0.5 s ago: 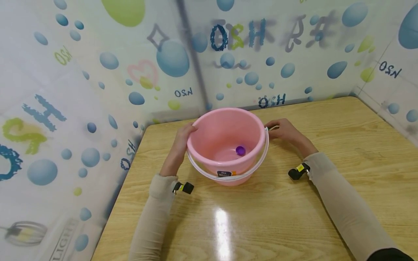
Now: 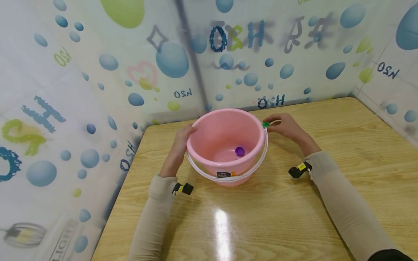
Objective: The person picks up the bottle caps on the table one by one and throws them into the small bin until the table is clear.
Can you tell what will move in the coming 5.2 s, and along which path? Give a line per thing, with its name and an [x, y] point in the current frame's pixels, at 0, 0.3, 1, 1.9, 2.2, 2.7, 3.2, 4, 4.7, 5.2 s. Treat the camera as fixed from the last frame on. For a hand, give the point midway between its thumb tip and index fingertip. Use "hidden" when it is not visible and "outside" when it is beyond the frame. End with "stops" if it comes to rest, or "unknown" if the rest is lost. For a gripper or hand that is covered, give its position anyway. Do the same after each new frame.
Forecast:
green bottle cap: [266, 125] [266, 121] [266, 119] [263, 120] [263, 120] [264, 119] [264, 118] [263, 117] [264, 116] [265, 113]
right hand: [261, 125] [260, 121] [260, 119] [256, 122] [257, 121] [258, 120] [257, 120] [257, 119] [258, 117] [260, 114]

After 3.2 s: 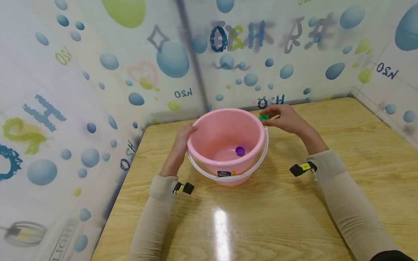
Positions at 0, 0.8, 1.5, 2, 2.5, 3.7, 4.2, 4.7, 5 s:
green bottle cap: [264, 118] [264, 117] [264, 116] [266, 113] [268, 111] [260, 113] [256, 112] [251, 113] [248, 113]
right hand: [257, 119] [257, 119] [258, 117] [260, 114] [261, 111] [254, 114] [250, 115] [245, 114] [242, 115]

